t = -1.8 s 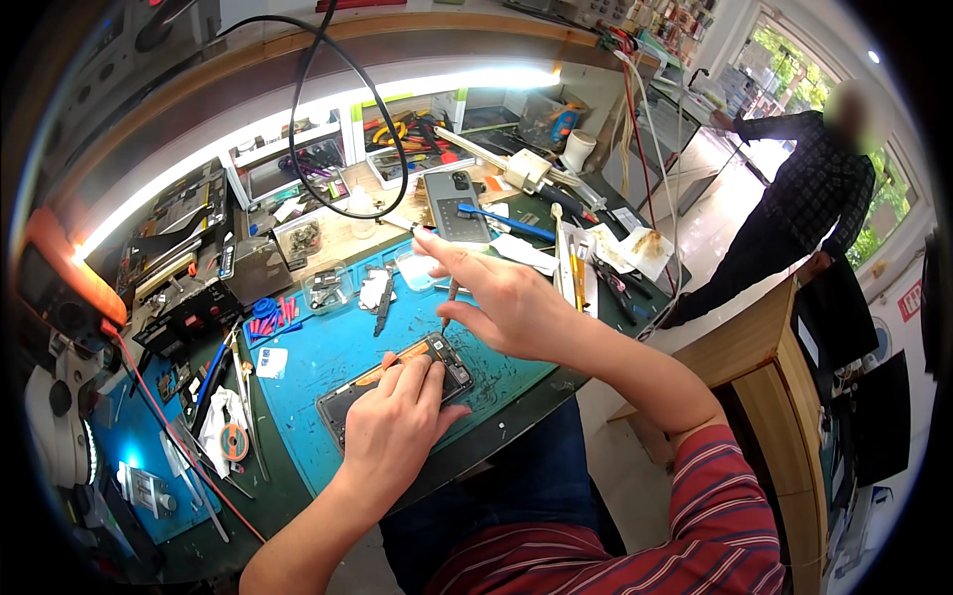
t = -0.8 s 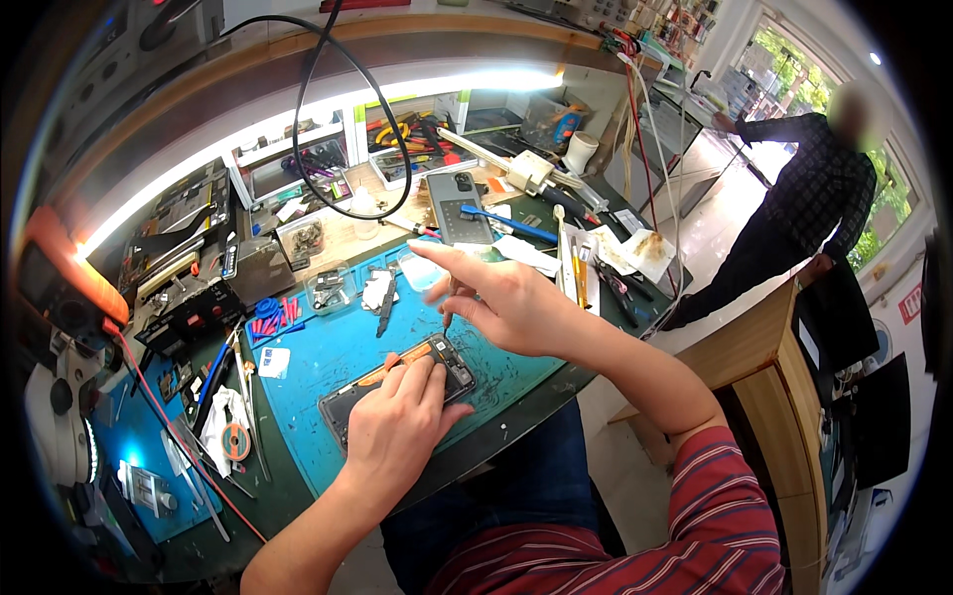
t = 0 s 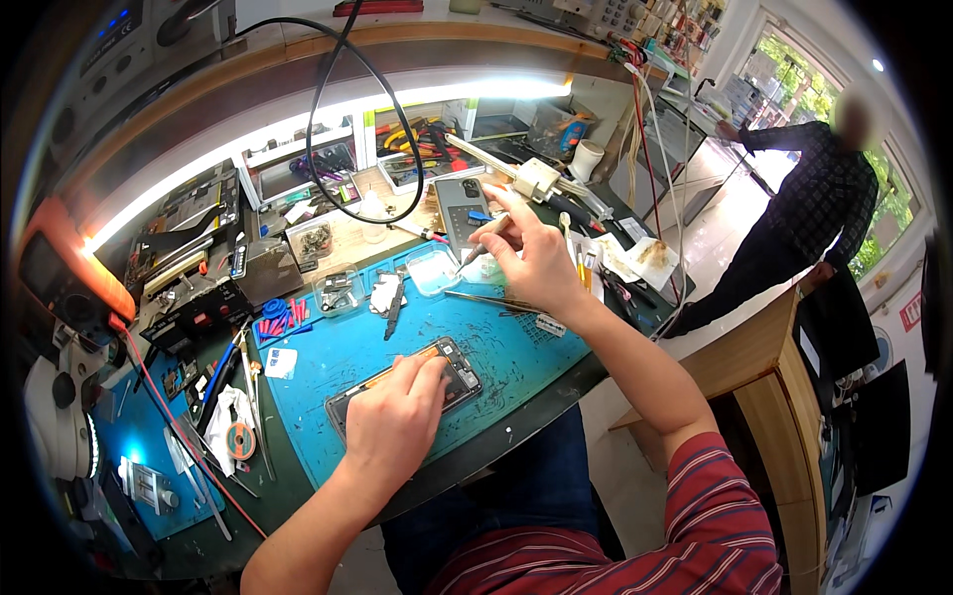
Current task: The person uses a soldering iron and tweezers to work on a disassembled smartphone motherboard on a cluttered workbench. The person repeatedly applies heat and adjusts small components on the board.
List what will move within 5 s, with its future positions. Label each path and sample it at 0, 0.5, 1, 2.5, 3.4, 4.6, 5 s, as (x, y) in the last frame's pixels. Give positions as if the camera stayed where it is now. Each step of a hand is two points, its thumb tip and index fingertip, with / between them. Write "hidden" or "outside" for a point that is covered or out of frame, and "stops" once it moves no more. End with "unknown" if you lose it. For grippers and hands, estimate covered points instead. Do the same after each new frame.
copper-colored precision screwdriver: (481, 244) (455, 305) (378, 294) (359, 335) (356, 338) hidden hidden
left hand: (442, 384)/(437, 365) (417, 357)/(411, 339) (342, 363)/(343, 352) (332, 380)/(321, 380) (331, 388)/(321, 388) (335, 406)/(339, 390) (339, 411)/(334, 394)
right hand: (485, 237)/(487, 192) (450, 306)/(444, 237) (377, 289)/(372, 227) (360, 330)/(346, 276) (352, 338)/(347, 289) (339, 390)/(286, 351) (327, 387)/(277, 329)

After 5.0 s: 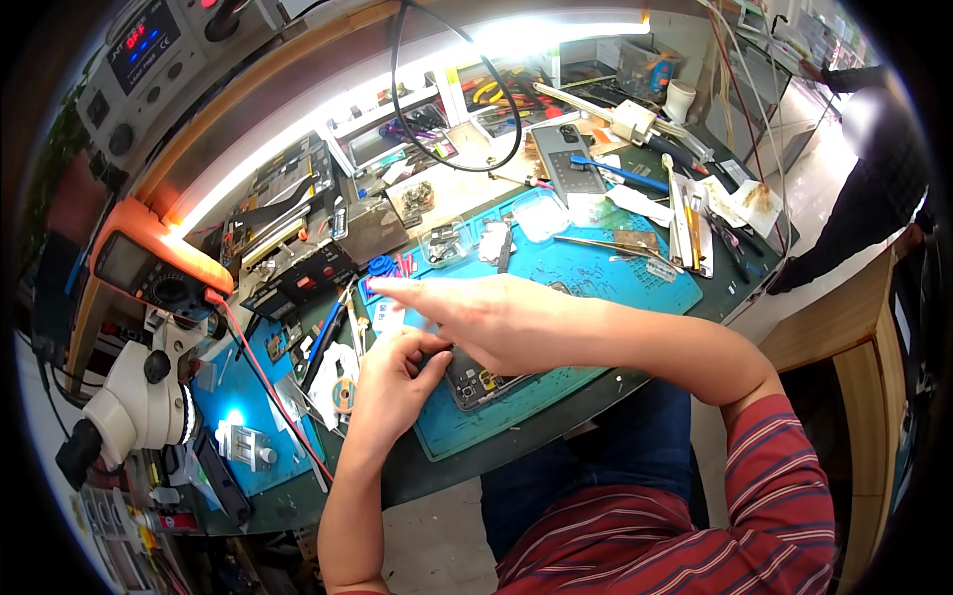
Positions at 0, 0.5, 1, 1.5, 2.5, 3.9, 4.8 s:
copper-colored precision screwdriver: hidden (445, 317) (476, 274) (473, 289) (474, 335) hidden (576, 193)
left hand: (448, 362)/(443, 346) (454, 371)/(445, 347) (448, 364)/(445, 346) (448, 343)/(446, 327) (471, 372)/(477, 362) (462, 367)/(461, 343) (452, 356)/(456, 344)
right hand: (436, 337)/(384, 282) (429, 321)/(381, 264) (467, 281)/(442, 216) (470, 294)/(440, 226) (482, 350)/(432, 306) (476, 343)/(426, 289) (573, 186)/(577, 147)

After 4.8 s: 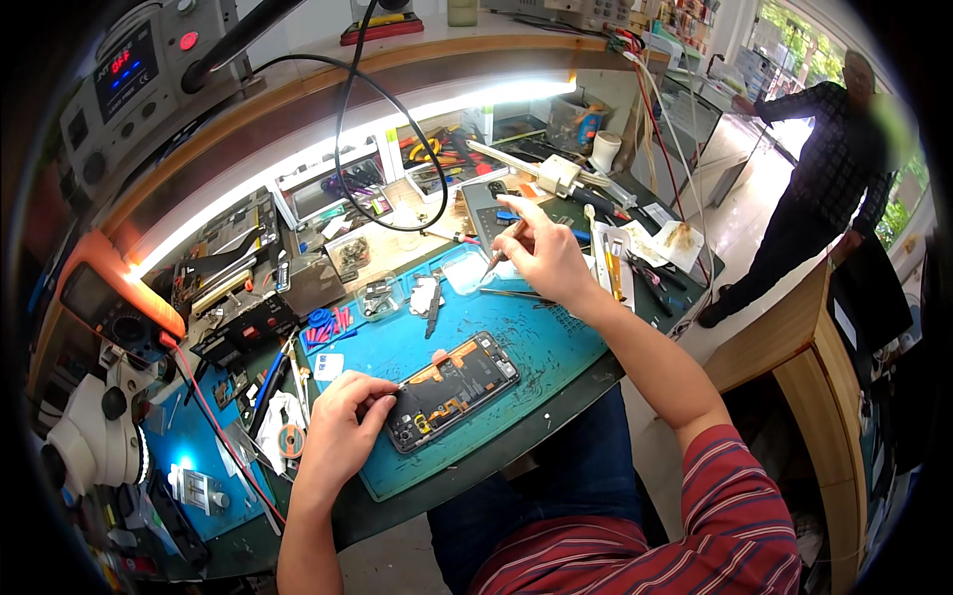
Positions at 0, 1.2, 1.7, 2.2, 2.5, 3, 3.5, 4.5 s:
copper-colored precision screwdriver: (502, 247) (405, 320) (491, 253) (488, 250) (445, 283) (474, 258) (489, 249) (406, 352)
left hand: (389, 403)/(393, 391) (397, 369)/(392, 355) (390, 366)/(389, 356) (378, 360)/(376, 351) (396, 366)/(391, 347) (404, 373)/(400, 364) (398, 367)/(394, 355) (406, 390)/(392, 384)
right hand: (499, 241)/(503, 203) (397, 327)/(379, 276) (494, 240)/(494, 200) (486, 239)/(487, 200) (448, 276)/(440, 225) (471, 252)/(467, 205) (490, 238)/(491, 197) (410, 355)/(366, 302)

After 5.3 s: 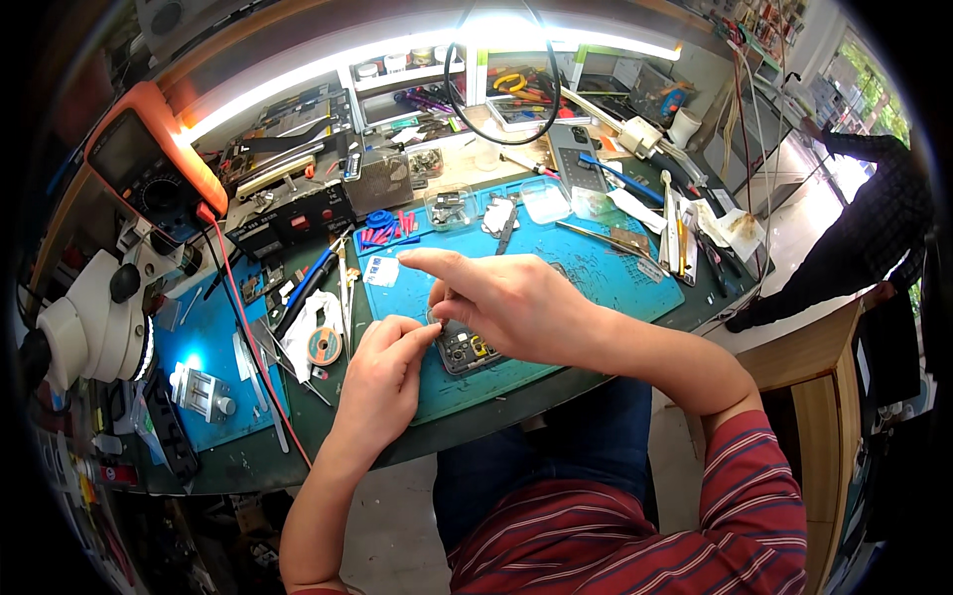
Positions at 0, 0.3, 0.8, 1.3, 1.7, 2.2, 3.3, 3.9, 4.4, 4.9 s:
copper-colored precision screwdriver: (444, 308) hidden hidden hidden (460, 243) (508, 243) (472, 255) (433, 290) stops
left hand: (418, 353)/(436, 329) (419, 350)/(430, 328) (421, 349)/(427, 322) (416, 347)/(425, 322) (402, 318)/(413, 296) (422, 299)/(424, 286) (438, 307)/(435, 301) (411, 325)/(422, 314) (414, 324)/(419, 310) (411, 321)/(418, 307)
right hand: (441, 311)/(400, 257) (440, 316)/(397, 272) (428, 316)/(390, 251) (432, 305)/(387, 239) (463, 242)/(437, 176) (509, 230)/(500, 179) (464, 264)/(445, 203) (430, 291)/(396, 249) (423, 285)/(389, 228) (413, 289)/(382, 228)

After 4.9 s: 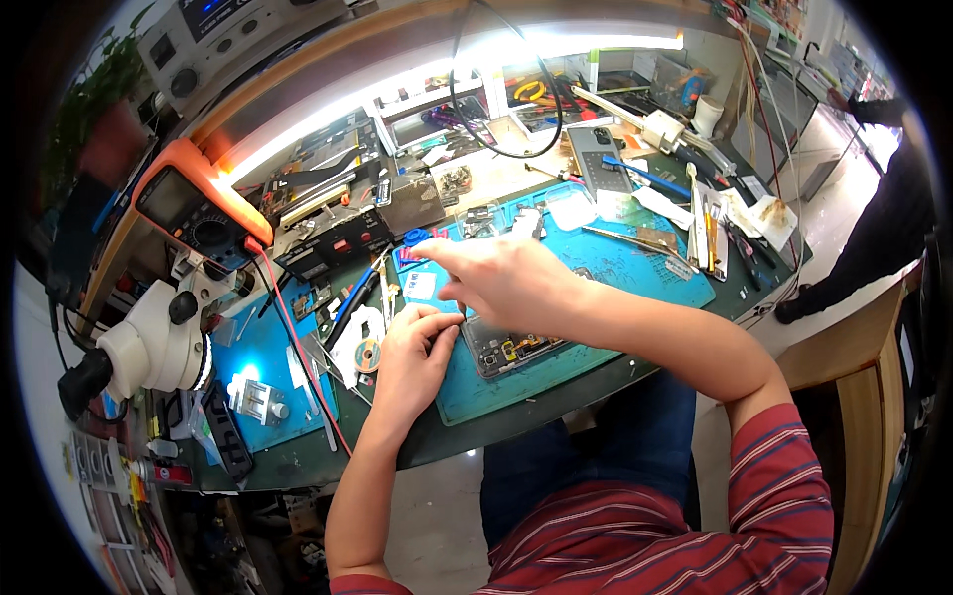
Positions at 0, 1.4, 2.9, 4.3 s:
copper-colored precision screwdriver: (460, 299) (504, 256) hidden hidden
left hand: (451, 330)/(457, 316) (457, 311)/(459, 295) (484, 373)/(495, 356) (450, 340)/(455, 322)
right hand: (447, 301)/(414, 247) (499, 252)/(489, 198) (517, 361)/(450, 320) (494, 353)/(446, 295)

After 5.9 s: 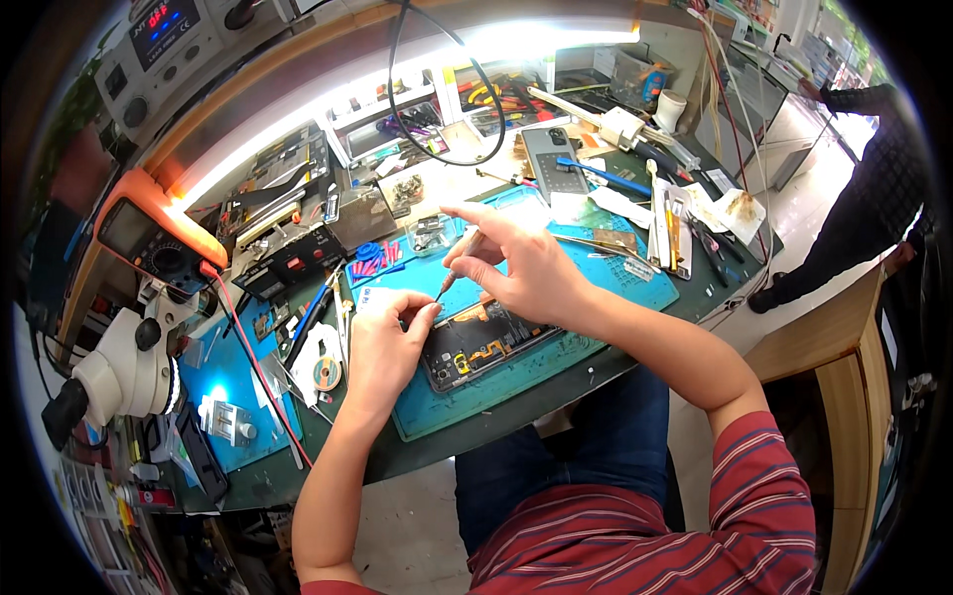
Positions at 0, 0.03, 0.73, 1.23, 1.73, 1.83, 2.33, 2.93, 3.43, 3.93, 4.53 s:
copper-colored precision screwdriver: (459, 266) (458, 267) (438, 352) hidden hidden hidden hidden (472, 245) (456, 255) (446, 279) (449, 298)
left hand: (435, 314)/(427, 307) (435, 315)/(427, 310) (430, 388)/(435, 375) (417, 390)/(424, 368) (401, 385)/(397, 356) (367, 438)/(365, 434) outside (392, 403)/(391, 393) (417, 318)/(415, 295) (421, 321)/(412, 317) (441, 331)/(440, 320)
right hand: (458, 267)/(444, 206) (457, 269)/(441, 209) (440, 355)/(389, 307) (438, 381)/(376, 343) (433, 374)/(377, 317) (426, 389)/(375, 327) (425, 379)/(369, 326) (473, 238)/(465, 188) (454, 255)/(444, 202) (449, 286)/(417, 221) (444, 300)/(411, 240)

